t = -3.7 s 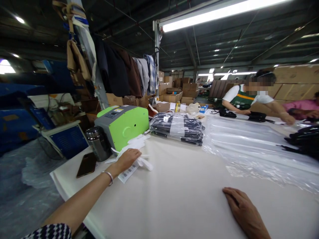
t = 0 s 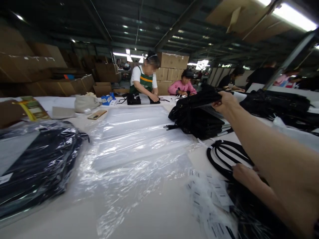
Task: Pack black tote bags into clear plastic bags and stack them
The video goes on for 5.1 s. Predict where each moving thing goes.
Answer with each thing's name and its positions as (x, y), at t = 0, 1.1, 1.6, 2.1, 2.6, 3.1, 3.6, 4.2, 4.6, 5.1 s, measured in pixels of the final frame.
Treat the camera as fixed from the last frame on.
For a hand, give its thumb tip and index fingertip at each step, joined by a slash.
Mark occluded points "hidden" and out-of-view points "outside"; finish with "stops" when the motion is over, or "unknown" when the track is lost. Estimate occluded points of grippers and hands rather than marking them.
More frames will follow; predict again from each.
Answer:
black tote bag with white paper band: (194, 103) hidden hidden outside hidden hidden hidden hidden hidden hidden

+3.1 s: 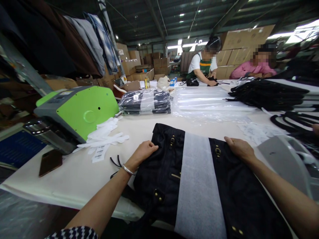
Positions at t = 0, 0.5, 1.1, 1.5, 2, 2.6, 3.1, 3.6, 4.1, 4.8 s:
black tote bag with white paper band: (198, 183) (196, 181) (197, 179) (196, 179) (197, 179) (196, 180) (196, 181) (197, 181) (187, 175) (186, 162)
left hand: (160, 146)/(154, 150) (161, 136)/(155, 136) (161, 130)/(156, 135) (159, 132)/(155, 134) (160, 132)/(155, 135) (159, 149)/(157, 147) (155, 160)/(152, 154) (182, 133)/(180, 116) (161, 128)/(161, 127) (175, 125)/(175, 119)
right hand: (226, 137)/(226, 143) (226, 136)/(226, 143) (226, 136)/(225, 143) (225, 137)/(225, 142) (226, 137)/(225, 143) (226, 137)/(225, 144) (226, 137)/(225, 144) (226, 137)/(225, 144) (223, 135)/(224, 141) (240, 156)/(236, 154)

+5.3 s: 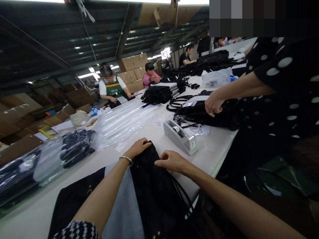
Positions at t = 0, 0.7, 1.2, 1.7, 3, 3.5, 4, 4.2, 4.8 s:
black tote bag with white paper band: (122, 199) (117, 201) (117, 202) (108, 199) stops
left hand: (152, 144)/(150, 146) (151, 142)/(143, 151) (144, 139)/(139, 144) (81, 170)/(82, 168) (86, 165)/(88, 167) (75, 194)/(73, 184) (65, 237)/(75, 225) outside (123, 236)/outside
right hand: (155, 165)/(160, 163) (152, 187)/(157, 175) (154, 171)/(159, 170) (100, 146)/(111, 134) (130, 141)/(135, 135) (132, 154)/(137, 141) (155, 204)/(159, 206) outside (179, 203)/(184, 199)

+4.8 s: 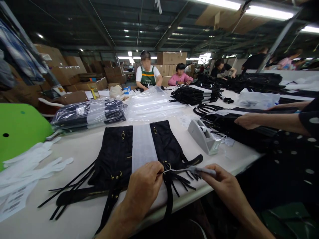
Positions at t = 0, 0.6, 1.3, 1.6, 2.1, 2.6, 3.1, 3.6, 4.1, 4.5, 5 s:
left hand: (158, 173)/(161, 176) (172, 139)/(167, 140) (159, 159)/(165, 157) (155, 144)/(159, 144) (158, 151)/(160, 149) (156, 135)/(155, 133) (132, 132)/(133, 133) (139, 140)/(142, 135) (142, 134)/(145, 135) (144, 135)/(146, 133) (134, 136)/(135, 133)
right hand: (201, 173)/(202, 175) (174, 147)/(172, 148) (166, 142)/(166, 136) (167, 139)/(168, 137) (168, 139)/(169, 137) (164, 144)/(164, 137) (154, 138)/(154, 136) (150, 129)/(148, 134) (141, 133)/(144, 139) (145, 132)/(148, 135) (144, 131)/(145, 136)

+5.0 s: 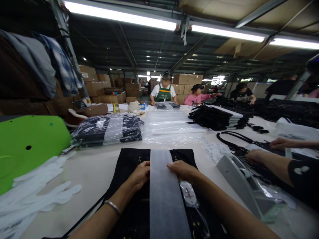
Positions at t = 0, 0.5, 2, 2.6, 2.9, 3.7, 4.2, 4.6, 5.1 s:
clear plastic bag: hidden hidden (171, 135) (171, 135) (171, 135) (170, 137) (171, 134) (170, 125) (147, 83)
left hand: (155, 170)/(154, 163) (137, 152)/(139, 151) (159, 132)/(158, 134) (160, 133)/(159, 134) (159, 134)/(158, 131) (156, 134)/(154, 135) (160, 130)/(157, 131) (154, 113)/(153, 116) (124, 13)/(120, 10)
right hand: (167, 164)/(167, 171) (180, 145)/(181, 149) (177, 147)/(178, 143) (178, 147)/(178, 145) (178, 147)/(178, 145) (178, 147)/(177, 146) (178, 146)/(177, 146) (179, 146)/(178, 144) (141, 141)/(150, 125)

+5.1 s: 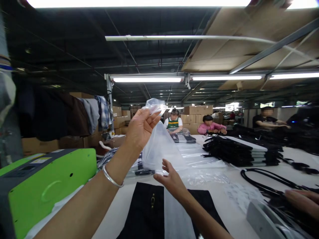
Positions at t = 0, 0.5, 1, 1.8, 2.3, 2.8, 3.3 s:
clear plastic bag: (159, 139) (139, 161) (182, 186) (181, 225) (175, 225) (160, 211) (163, 213)
left hand: (150, 109)/(148, 110) (227, 107)/(217, 117) (230, 149)/(226, 147) (130, 203)/(122, 189) (130, 206)/(125, 212) (114, 169)/(117, 165) outside
right hand: (155, 174)/(162, 159) (142, 186)/(139, 192) (216, 204)/(207, 200) outside outside outside outside

